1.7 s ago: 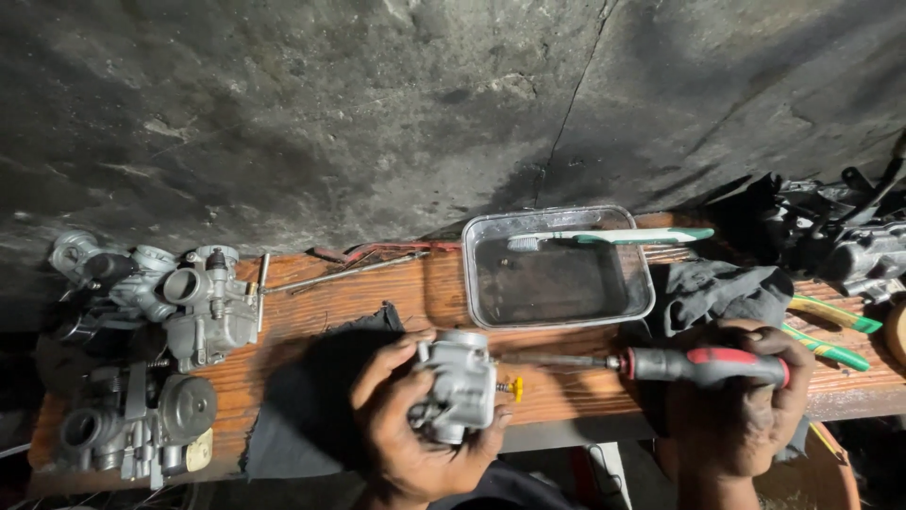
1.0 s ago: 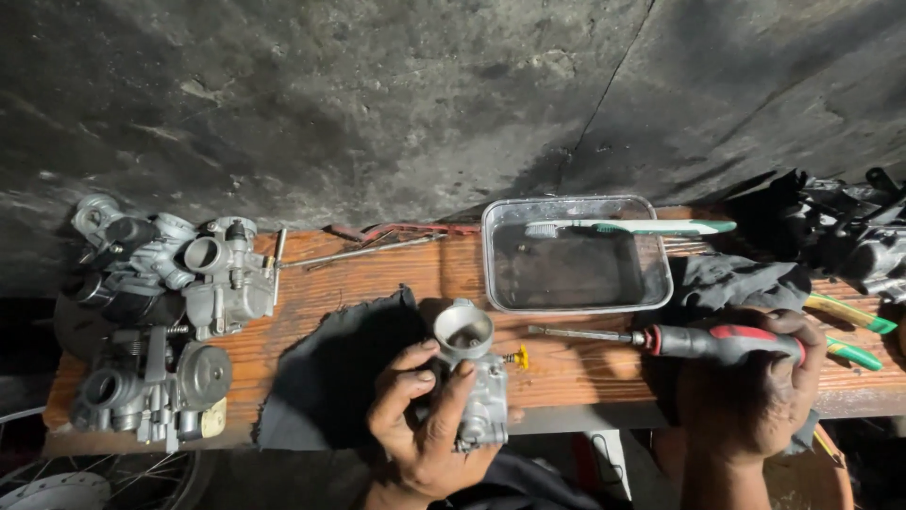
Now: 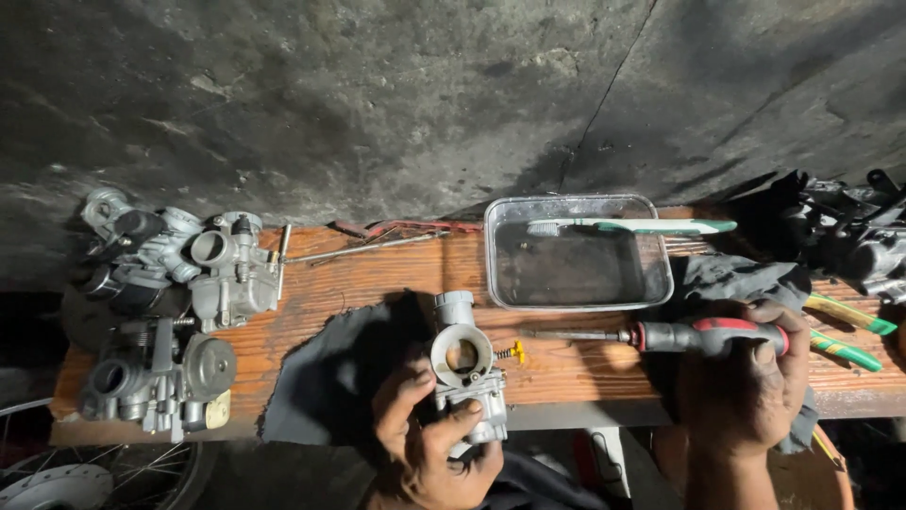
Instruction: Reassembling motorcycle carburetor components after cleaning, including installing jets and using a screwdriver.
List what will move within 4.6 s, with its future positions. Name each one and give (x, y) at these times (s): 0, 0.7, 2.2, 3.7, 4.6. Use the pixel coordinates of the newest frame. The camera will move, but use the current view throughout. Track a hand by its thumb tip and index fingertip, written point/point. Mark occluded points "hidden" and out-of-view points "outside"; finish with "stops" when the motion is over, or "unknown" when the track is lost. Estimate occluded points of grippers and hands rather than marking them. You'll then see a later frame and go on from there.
red and gray screwdriver: (661, 337) (656, 354) (642, 361) stops
left hand: (484, 425)/(472, 410) (517, 395)/(487, 349) (515, 396)/(459, 350) stops
right hand: (765, 349)/(753, 321) (753, 343)/(746, 327) (738, 344)/(726, 330) (742, 347)/(728, 335) (725, 357)/(731, 331)

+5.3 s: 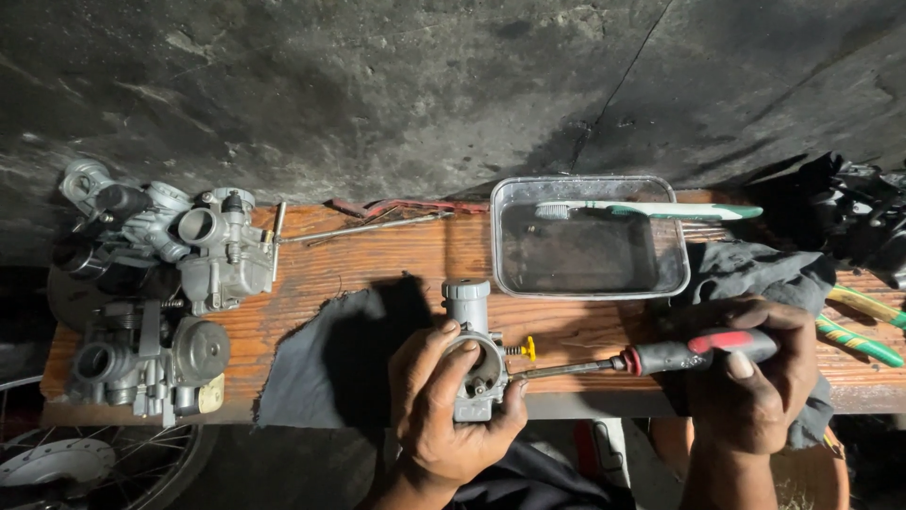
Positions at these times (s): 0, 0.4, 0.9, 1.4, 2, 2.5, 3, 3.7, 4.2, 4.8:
right hand: (739, 362)/(745, 325) (737, 351)/(747, 329) (740, 362)/(738, 320) (729, 345)/(741, 321) (734, 354)/(733, 312) (725, 344)/(740, 320) (729, 355)/(726, 312) (735, 343)/(732, 317) (717, 343)/(733, 316) (722, 350)/(729, 309)

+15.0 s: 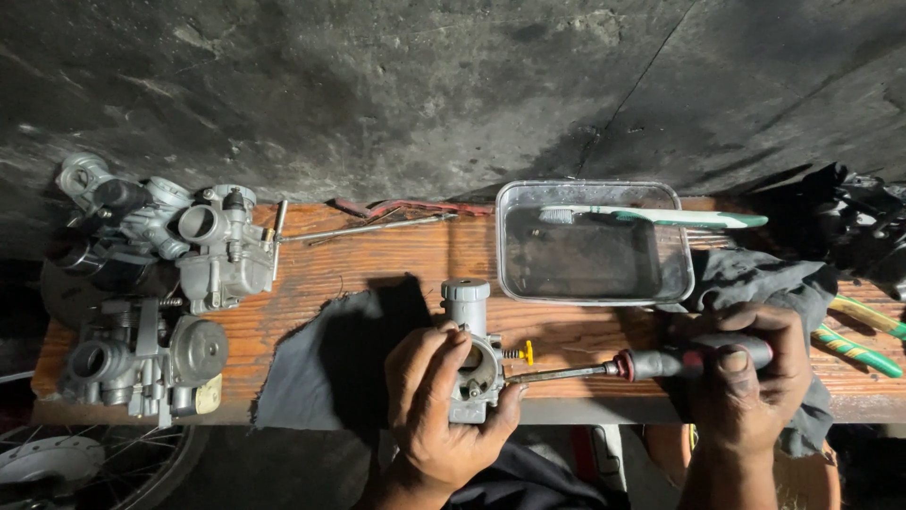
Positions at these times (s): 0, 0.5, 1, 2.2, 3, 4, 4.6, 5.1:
right hand: (734, 358)/(729, 328) (720, 360)/(732, 320) (724, 357)/(729, 330) (734, 358)/(719, 329) (723, 348)/(728, 328) (722, 349)/(726, 321) (713, 360)/(725, 317) (720, 350)/(726, 327)

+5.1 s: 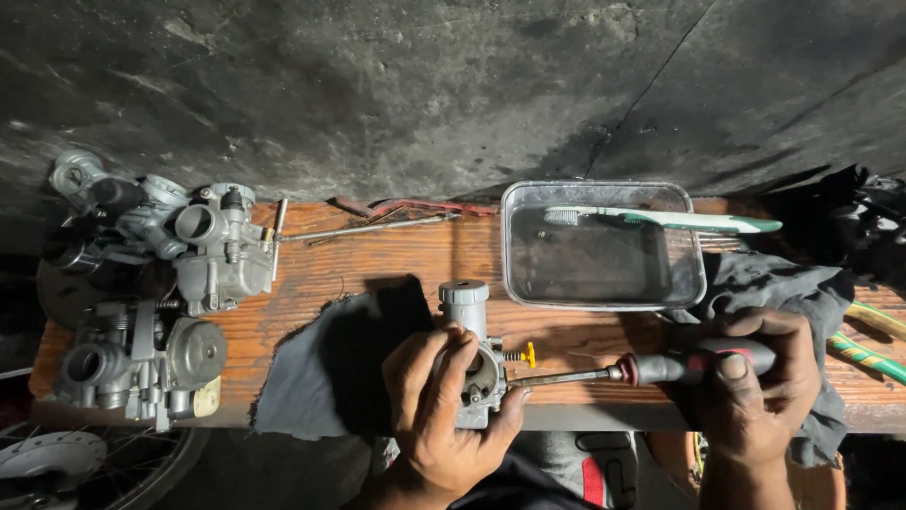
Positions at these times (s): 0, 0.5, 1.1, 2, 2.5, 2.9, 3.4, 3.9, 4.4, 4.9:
right hand: (732, 360)/(738, 334) (725, 365)/(740, 329) (737, 365)/(727, 335) (745, 373)/(730, 339) (741, 371)/(725, 343) (744, 374)/(721, 342) (741, 376)/(715, 346) (762, 375)/(731, 339) (755, 374)/(746, 341) (763, 378)/(738, 346)

